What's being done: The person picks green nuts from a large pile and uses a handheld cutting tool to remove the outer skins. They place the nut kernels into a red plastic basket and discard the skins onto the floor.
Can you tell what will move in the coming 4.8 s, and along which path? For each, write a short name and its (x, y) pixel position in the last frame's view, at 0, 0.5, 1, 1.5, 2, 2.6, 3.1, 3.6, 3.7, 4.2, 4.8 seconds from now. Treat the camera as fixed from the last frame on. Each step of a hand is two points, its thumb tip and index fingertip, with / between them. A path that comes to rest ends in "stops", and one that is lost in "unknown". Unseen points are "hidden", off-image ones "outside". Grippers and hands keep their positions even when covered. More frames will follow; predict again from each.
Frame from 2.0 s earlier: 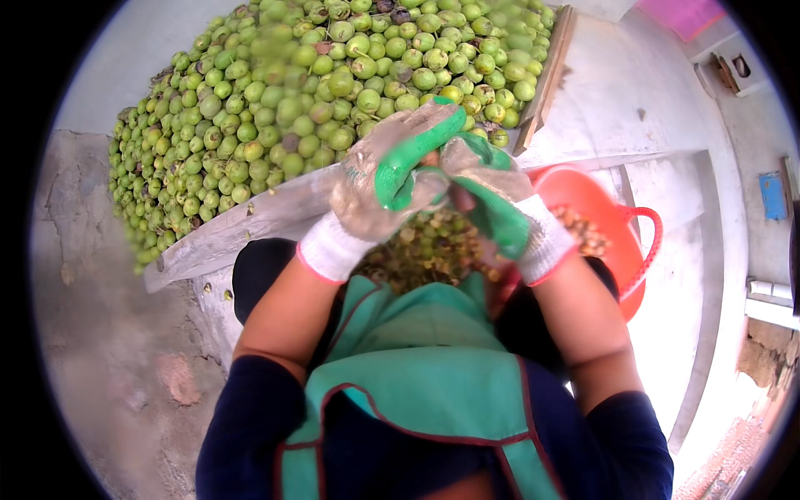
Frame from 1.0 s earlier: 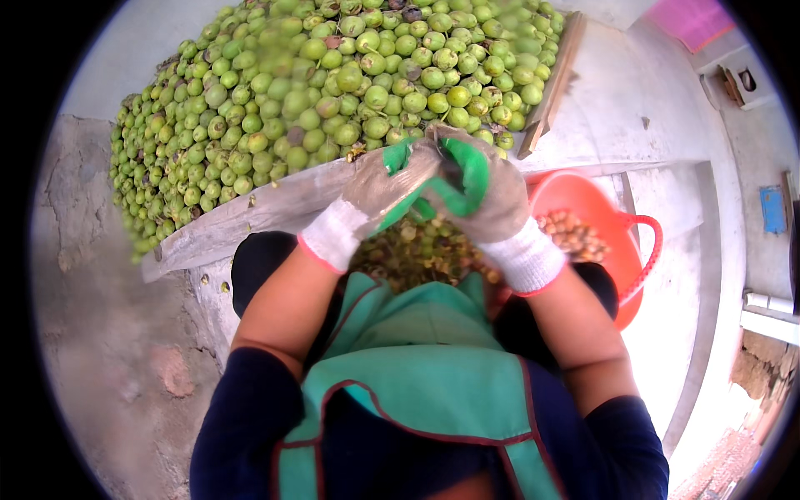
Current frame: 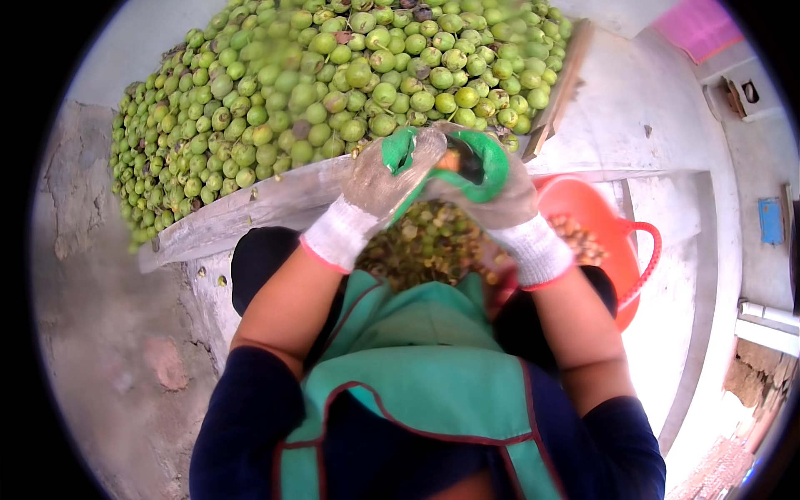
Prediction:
small curved knife with dark handle: (468, 156) (482, 160) (486, 145) (489, 133) (437, 160) (423, 147) (414, 151) (400, 178) (414, 170) (439, 179) (411, 167)
green-husked nut with tan shell: (446, 160) (444, 167) (429, 160) (402, 123) (394, 130) (398, 134) (404, 135) (403, 148) (400, 141) stops
left hand: (416, 164)/(435, 142) (415, 135)/(455, 149) (419, 137)/(434, 137) (375, 102)/(407, 101) (375, 97)/(415, 110) (380, 107)/(400, 102) (402, 120)/(416, 112) (401, 117)/(434, 133) (384, 109)/(430, 122) (387, 121)/(400, 113) (377, 114)/(418, 114)
right hand: (427, 190)/(442, 136) (449, 188)/(439, 154) (423, 185)/(440, 127) (449, 169)/(443, 171) (441, 176)/(441, 174) (439, 159)/(430, 185) (435, 165)/(422, 186) (408, 212)/(428, 190) (414, 193)/(425, 198) (429, 195)/(447, 186) (411, 201)/(431, 185)

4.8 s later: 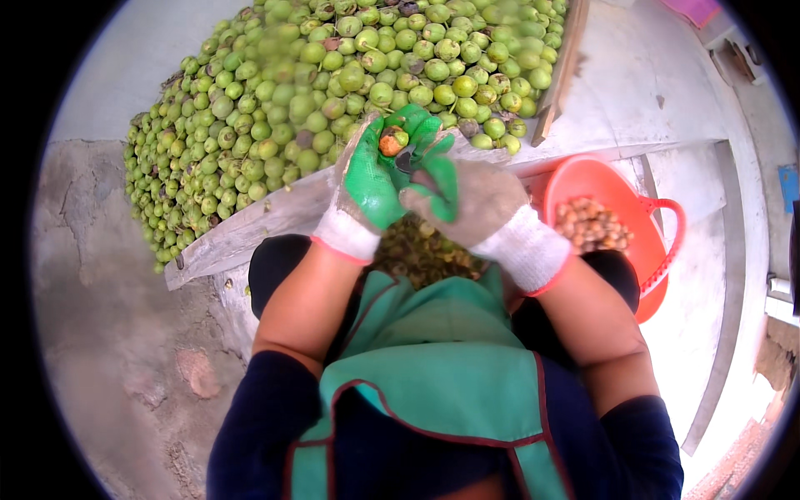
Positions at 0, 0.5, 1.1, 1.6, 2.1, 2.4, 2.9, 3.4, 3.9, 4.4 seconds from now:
small curved knife with dark handle: (409, 165) (396, 157) (404, 149) (391, 156) (403, 153) (407, 149) (423, 150) (402, 160) (442, 139) (427, 172)
green-husked nut with tan shell: (392, 141) (389, 137) (387, 138) (382, 133) (390, 133) (399, 143) (392, 148) (386, 151) (381, 154) hidden
left hand: (371, 116)/(413, 111) (363, 115)/(400, 109) (359, 113)/(399, 104) (360, 114)/(396, 104) (370, 108)/(399, 103) (390, 130)/(395, 107) (412, 142)/(412, 125) (376, 118)/(404, 125) (378, 130)/(386, 119) (422, 157)/(453, 165)
right hand: (412, 200)/(432, 181) (398, 172)/(405, 175) (398, 178)/(416, 164) (395, 187)/(414, 169) (399, 181)/(415, 158) (423, 150)/(412, 188) (432, 149)/(428, 183) (404, 189)/(427, 171) (429, 168)/(449, 163) (432, 201)/(442, 178)

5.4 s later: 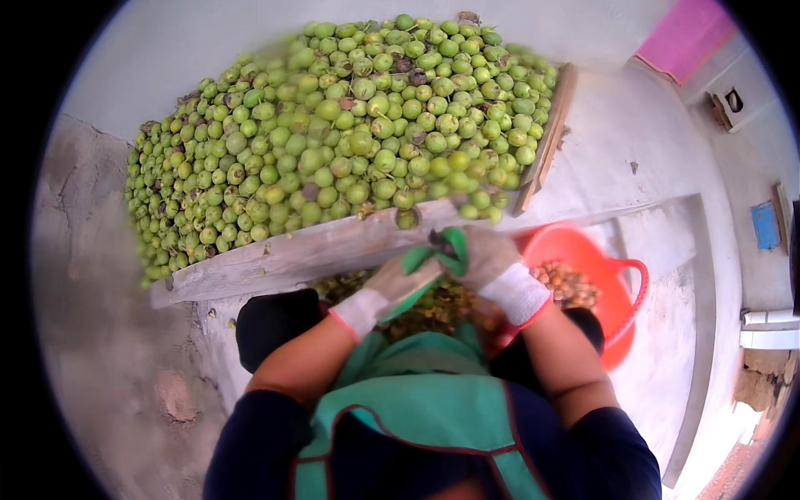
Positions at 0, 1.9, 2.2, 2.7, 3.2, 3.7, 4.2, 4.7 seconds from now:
small curved knife with dark handle: (441, 244) (464, 221) (463, 223) (468, 228) (464, 230) (463, 232) (461, 236) (459, 238)
left hand: (443, 265)/(443, 262) (442, 263)/(433, 239) (446, 263)/(438, 239) (449, 261)/(442, 236) (447, 261)/(438, 248) (451, 259)/(446, 241) (451, 263)/(444, 241) (450, 262)/(441, 254)
right hand: (445, 263)/(454, 248) (457, 240)/(463, 214) (458, 241)/(464, 217) (458, 243)/(464, 218) (459, 242)/(464, 225) (460, 242)/(457, 223) (456, 250)/(458, 223) (459, 249)/(453, 225)

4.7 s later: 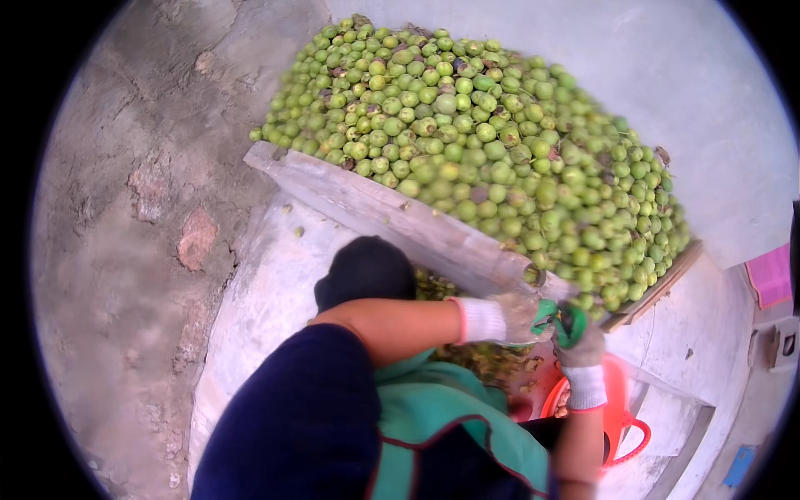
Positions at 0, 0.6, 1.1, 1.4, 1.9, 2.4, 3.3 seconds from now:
left hand: (549, 331)/(542, 320) (549, 333)/(544, 318) (546, 334)/(544, 317) (543, 331)/(540, 316) (544, 332)/(540, 318) (544, 334)/(540, 319) (511, 213)/(515, 222)

